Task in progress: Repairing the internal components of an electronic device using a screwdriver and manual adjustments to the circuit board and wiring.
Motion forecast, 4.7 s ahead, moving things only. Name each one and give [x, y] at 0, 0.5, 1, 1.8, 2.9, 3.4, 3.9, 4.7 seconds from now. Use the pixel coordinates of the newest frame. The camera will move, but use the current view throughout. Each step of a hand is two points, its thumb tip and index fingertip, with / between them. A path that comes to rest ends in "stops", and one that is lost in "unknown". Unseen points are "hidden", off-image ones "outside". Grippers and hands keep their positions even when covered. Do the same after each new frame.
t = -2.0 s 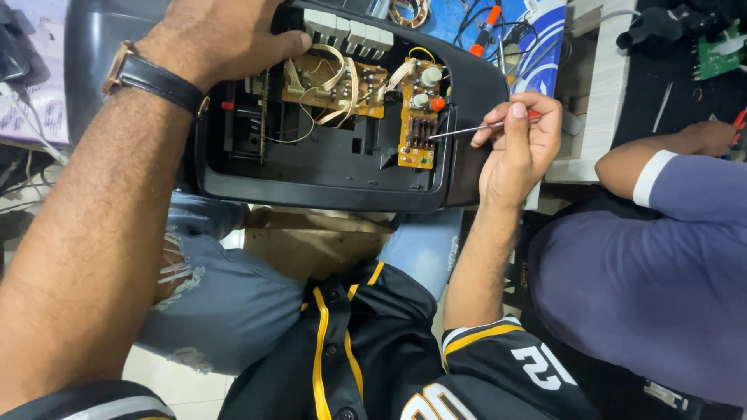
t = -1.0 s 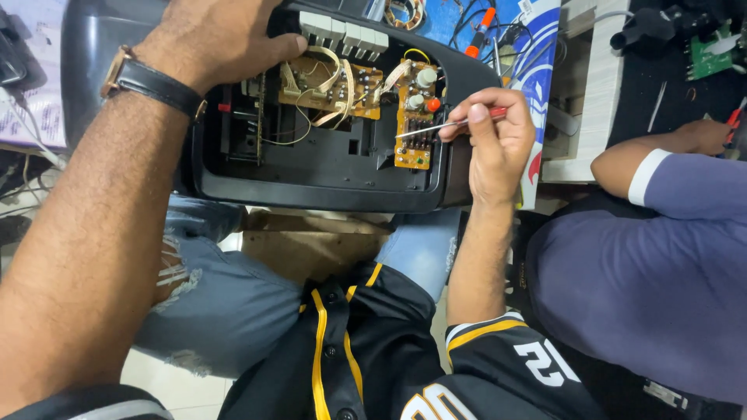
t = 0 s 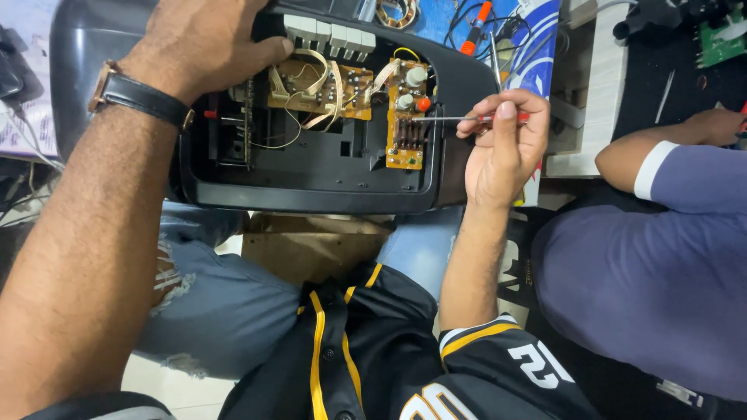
red-handled screwdriver: [473, 118] [463, 126] [475, 115] [473, 106] [443, 47] hidden hidden hidden
right hand: [507, 105]/[505, 101] [493, 105]/[489, 103] [511, 102]/[508, 98] [491, 104]/[513, 73] outside/[452, 16] outside/[451, 22] unknown

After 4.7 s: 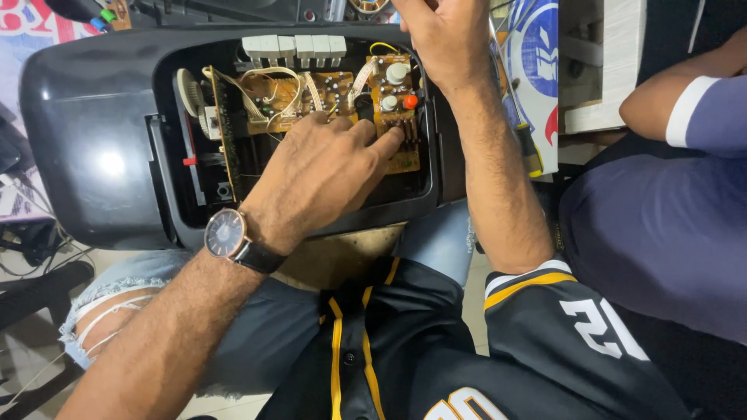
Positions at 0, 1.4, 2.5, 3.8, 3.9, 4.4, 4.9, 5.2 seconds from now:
left hand: [381, 151]/[382, 141] [390, 154]/[411, 119] [384, 156]/[367, 163] [388, 156]/[389, 104] [391, 162]/[391, 116] [390, 169]/[396, 113] [397, 171]/[409, 132] [350, 98]/[352, 66]

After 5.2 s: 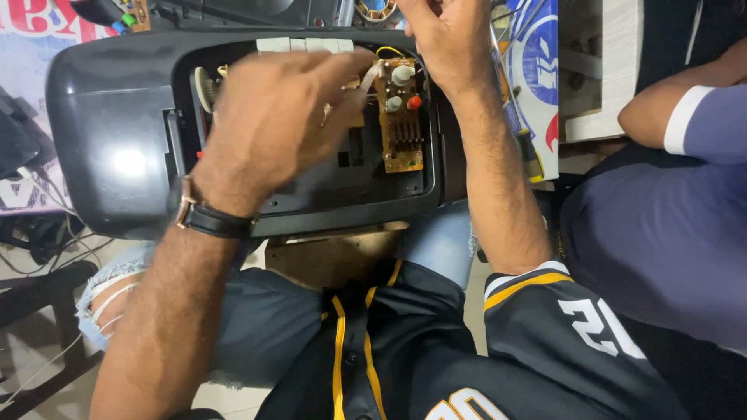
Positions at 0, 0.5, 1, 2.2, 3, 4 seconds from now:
red-handled screwdriver: hidden [418, 45] [419, 40] [419, 33] [413, 31] [435, 38]
left hand: [361, 93]/[364, 64] [270, 79]/[248, 17] [285, 79]/[259, 32] [290, 65]/[265, 26] [287, 79]/[265, 20] [288, 86]/[269, 16]
right hand: outside/[409, 14] outside/[405, 15] outside/[415, 2] outside outside outside/[443, 6]

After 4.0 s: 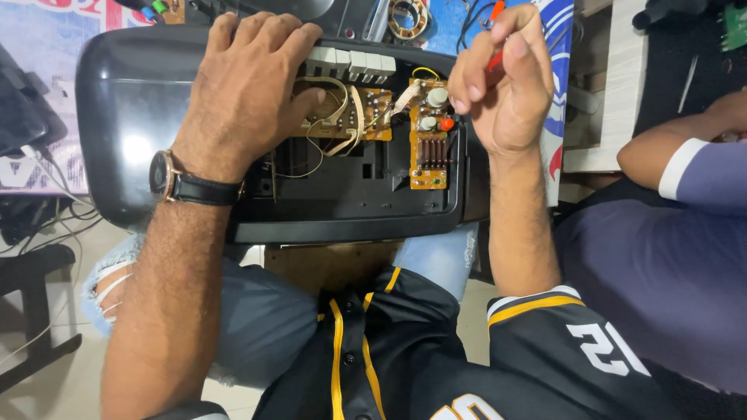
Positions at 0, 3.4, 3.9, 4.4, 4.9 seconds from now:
red-handled screwdriver: [486, 72] hidden hidden hidden [474, 41]
open black cassette player with circuit boards: [284, 138] [317, 123] [317, 124] stops
left hand: [324, 97]/[315, 28] [319, 55]/[315, 6] [322, 60]/[313, 6] [325, 66]/[314, 10] [319, 60]/[314, 10]

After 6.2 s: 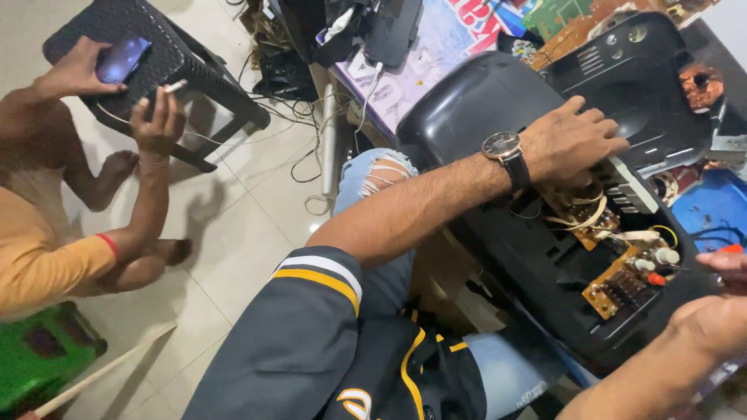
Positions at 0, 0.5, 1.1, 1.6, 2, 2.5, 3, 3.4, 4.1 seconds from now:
red-handled screwdriver: [721, 254] [742, 271] [741, 267] outside outside outside outside [727, 263] [716, 268]
open black cassette player with circuit boards: [551, 207] [544, 196] [539, 182] [541, 180] [547, 179] [558, 186] [552, 186] [563, 188] [563, 193]
left hand: [596, 157]/[622, 145] [588, 171]/[627, 144] [595, 183]/[636, 146] [594, 183]/[636, 144] [597, 180]/[641, 142] [619, 185]/[659, 150] [602, 185]/[647, 148] [633, 143]/[647, 113] [624, 124]/[597, 116]
right hand: outside/[724, 262] outside outside outside outside outside [739, 241]/[732, 256] [698, 240]/[706, 257] [692, 241]/[698, 255]

